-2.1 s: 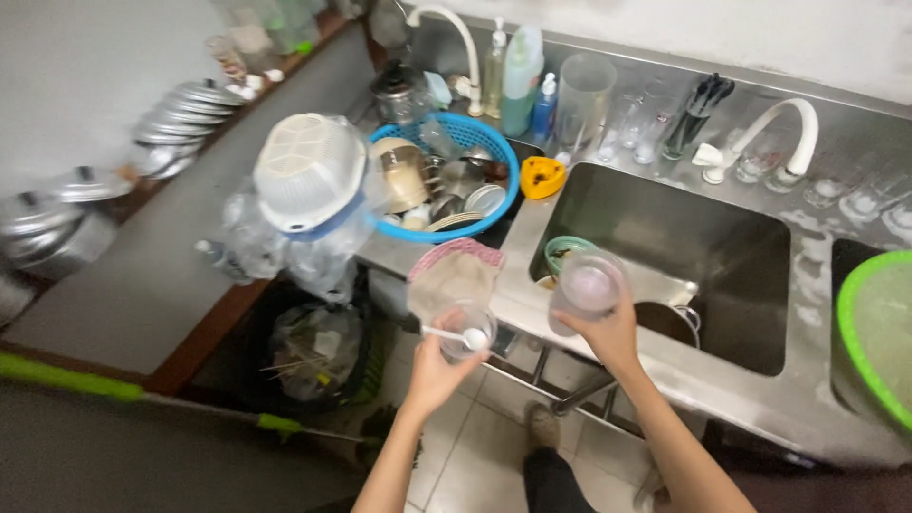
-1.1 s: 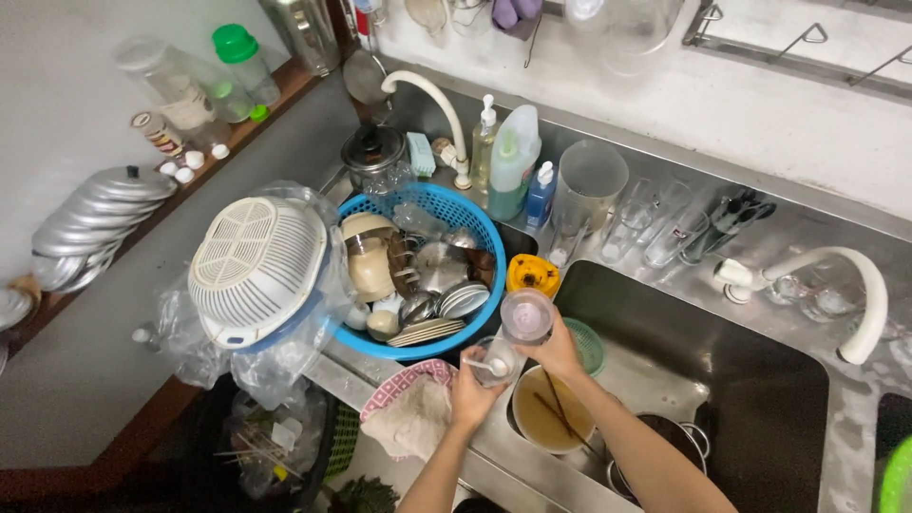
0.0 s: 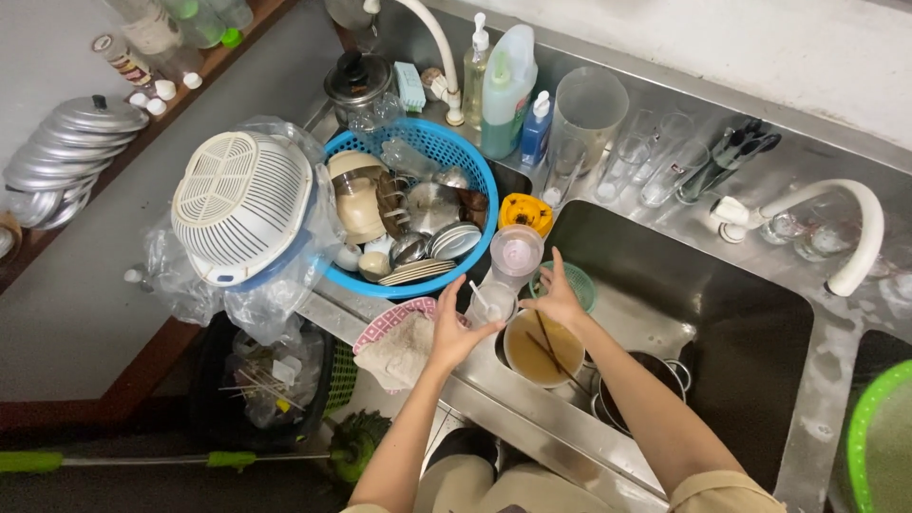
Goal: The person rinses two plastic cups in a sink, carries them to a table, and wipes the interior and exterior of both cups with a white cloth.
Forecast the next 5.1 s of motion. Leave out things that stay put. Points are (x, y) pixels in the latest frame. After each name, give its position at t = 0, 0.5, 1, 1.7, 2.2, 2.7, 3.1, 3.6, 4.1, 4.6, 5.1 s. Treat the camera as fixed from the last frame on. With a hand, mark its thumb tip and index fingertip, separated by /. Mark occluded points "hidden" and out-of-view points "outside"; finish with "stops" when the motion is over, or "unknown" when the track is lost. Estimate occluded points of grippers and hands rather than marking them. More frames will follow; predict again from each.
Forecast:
white plastic spoon: (483, 299) (483, 299) (487, 291) (701, 273) (726, 342) (735, 327) (730, 347) (735, 345) (741, 340) (749, 344) (760, 322)
left hand: (505, 328)/(464, 273) (496, 293)/(476, 270) (479, 282)/(484, 272) (644, 259)/(642, 247) (729, 208)/(710, 195) (724, 207)/(704, 211) (776, 311)/(773, 300) (762, 288)/(772, 303) (765, 291)/(781, 294) (768, 290)/(764, 293) (769, 297)/(775, 291)
right hand: (518, 304)/(555, 249) (524, 309)/(563, 260) (548, 302)/(560, 283) (689, 255)/(669, 252) (716, 342)/(708, 327) (752, 308)/(720, 311) (740, 322)/(731, 311) (748, 313)/(728, 316) (753, 299)/(735, 307) (756, 294)/(740, 304) (758, 284)/(747, 299)

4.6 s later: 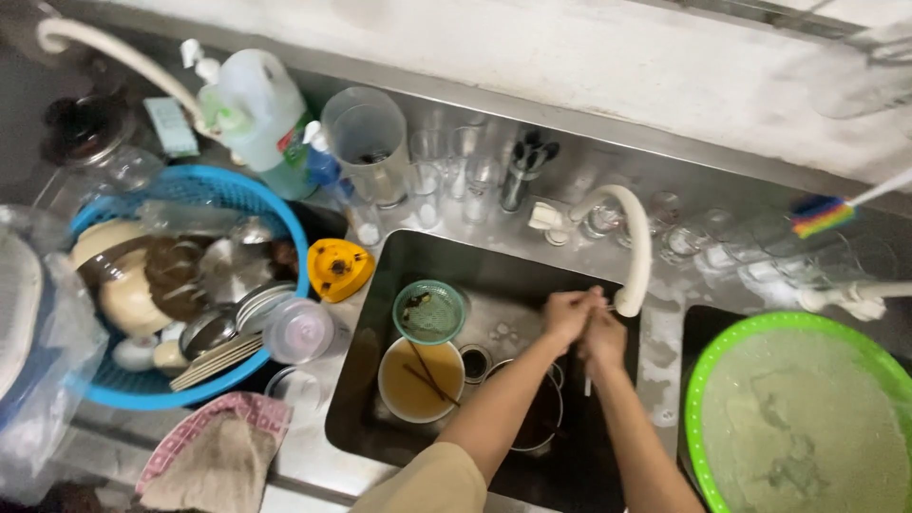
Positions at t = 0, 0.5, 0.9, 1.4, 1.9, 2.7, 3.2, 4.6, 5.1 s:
white plastic spoon: (590, 356) (592, 336) (599, 335) (606, 325) (593, 312) (590, 311) (576, 306) (596, 338) (588, 329)
left hand: (600, 292)/(599, 294) (598, 305)/(603, 296) (596, 312)/(602, 302) (615, 296)/(606, 297) (597, 273)/(597, 276) (589, 273)/(589, 280) (576, 269)/(579, 283) (452, 357)/(457, 337) (305, 369)/(312, 350)
right hand: (584, 307)/(572, 321) (581, 300)/(573, 318) (586, 297)/(583, 318) (617, 281)/(604, 310) (591, 302)/(588, 293) (587, 306)/(586, 291) (578, 302)/(572, 289) (604, 271)/(606, 287) (593, 286)/(615, 281)

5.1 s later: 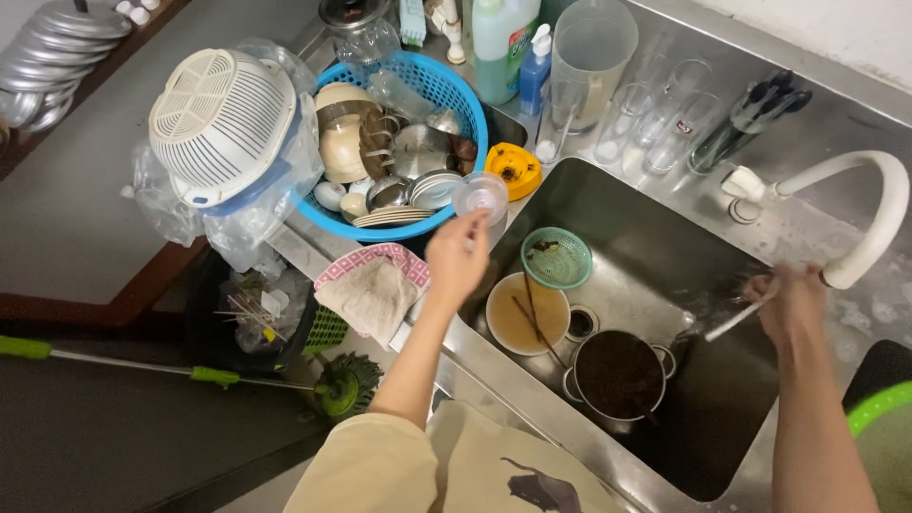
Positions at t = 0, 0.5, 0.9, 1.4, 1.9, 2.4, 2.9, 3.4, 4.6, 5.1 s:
clear plastic cup: (460, 261) (467, 267) (694, 271) (774, 288) (764, 283) (781, 285) (745, 282) (778, 282) (777, 286) (804, 290)
white plastic spoon: (744, 311) (751, 311) (748, 339) (776, 365) (768, 356) (792, 334) (756, 338) (753, 351) (743, 349) (739, 357)
left hand: (480, 223)/(489, 211) (464, 289)/(472, 288) (662, 293)/(675, 297) (704, 281)/(738, 258) (669, 272)/(684, 255) (659, 272)/(673, 248) (670, 273)/(678, 250) (661, 272)/(671, 251) (645, 264)/(657, 260) (610, 262)/(619, 261)
right hand: (771, 268)/(802, 271) (752, 256)/(741, 269) (686, 304)/(713, 245) (753, 284)/(804, 274) (743, 282)/(779, 271) (813, 276)/(756, 272) (770, 272)/(766, 267) (773, 274)/(819, 286) (751, 277)/(792, 273) (773, 285)/(837, 289)

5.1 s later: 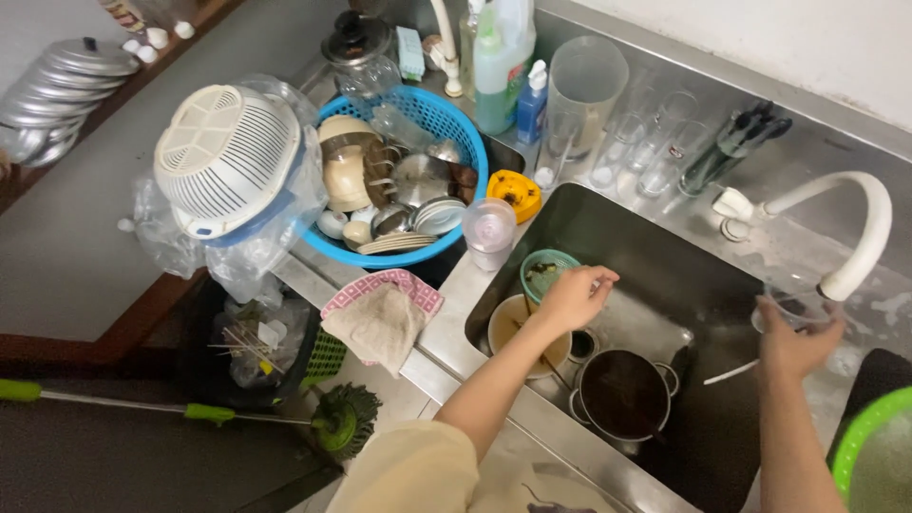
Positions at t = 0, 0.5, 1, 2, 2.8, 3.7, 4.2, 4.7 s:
clear plastic cup: (792, 304) (703, 316) (521, 324) (455, 321) (443, 312) stops
white plastic spoon: (737, 370) (707, 356) (555, 374) (490, 313) (425, 300) (431, 304) stops
small clear measuring cup: (489, 228) (489, 228) (489, 228) (489, 228) (489, 228) (493, 236) (719, 293) (762, 301)
left hand: (609, 282)/(618, 281) (486, 237)/(497, 231) (511, 306)/(494, 284) (461, 353)/(462, 293) (426, 300)/(429, 302) (429, 258)/(402, 236) (541, 219)/(532, 197) (651, 264)/(662, 249)
right hand: (762, 299)/(822, 302) (720, 301)/(699, 293) (536, 308)/(534, 336) (519, 287)/(509, 275) (486, 266)/(540, 234) (502, 235)/(504, 236) (730, 290)/(731, 303) (759, 301)/(781, 296)

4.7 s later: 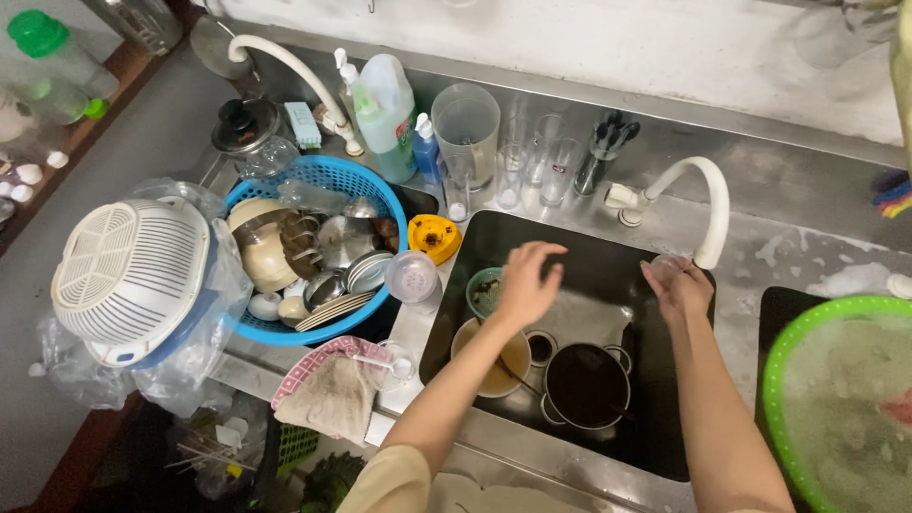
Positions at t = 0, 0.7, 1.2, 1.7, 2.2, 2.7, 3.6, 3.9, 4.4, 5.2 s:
small clear measuring cup: (667, 268) (668, 264) (671, 274) (668, 256) (672, 269) (676, 266) (681, 268) (673, 260) (689, 265) (572, 271)
left hand: (560, 266)/(565, 251) (645, 292)/(651, 279) (643, 288)/(666, 269) (662, 252)/(667, 259) (620, 265)/(619, 263) (593, 268)/(597, 268) (584, 272)/(591, 271) (588, 276)/(588, 273) (606, 276)/(606, 275) (586, 285)/(570, 258)
right hand: (665, 268)/(681, 259) (678, 256)/(664, 245) (684, 263)/(670, 252) (683, 237)/(665, 241) (654, 259)/(675, 255) (657, 256)/(671, 249) (690, 254)/(682, 259) (691, 247)/(669, 257) (665, 265)/(695, 256) (576, 245)/(583, 255)

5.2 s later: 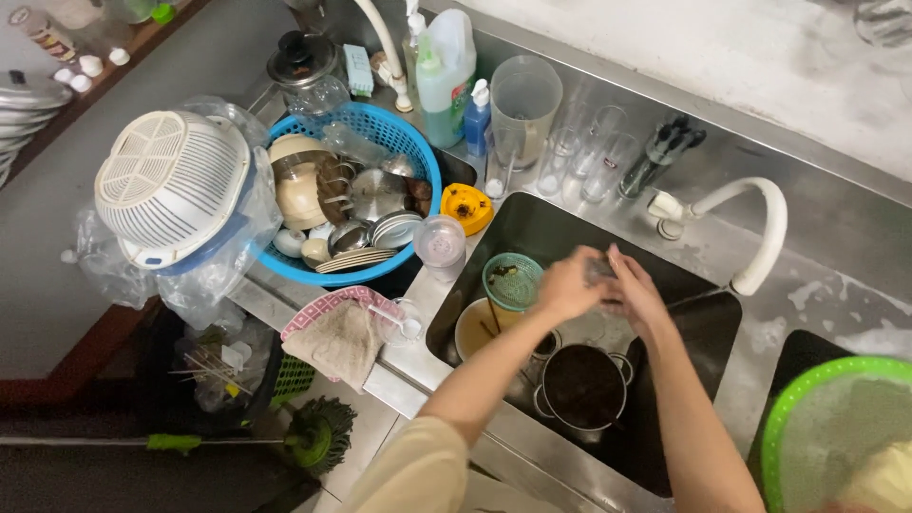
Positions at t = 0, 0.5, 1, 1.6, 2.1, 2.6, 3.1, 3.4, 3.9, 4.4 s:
clear plastic cup: (439, 241) (438, 241) (512, 221) (679, 292) (691, 299) (690, 282) (689, 288) (701, 283) stops
small clear measuring cup: (598, 271) (385, 316) (397, 324) (394, 311) (409, 322) stops
left hand: (611, 287)/(600, 257) (410, 324)/(390, 327) (414, 323)/(402, 319) (406, 291)/(400, 293) (599, 275)/(602, 264) (672, 328)/(682, 317) (663, 314)/(677, 310) (665, 294)/(666, 298) (718, 308)/(723, 262) (710, 294)/(715, 262)
right hand: (609, 245)/(612, 257) (429, 270)/(442, 204) (486, 238)/(530, 197) (651, 297)/(717, 291) (665, 320)/(720, 278) (666, 294)/(730, 270) (661, 297)/(720, 280) (668, 290)/(722, 278) (739, 281)/(694, 271) (729, 288)/(700, 274)

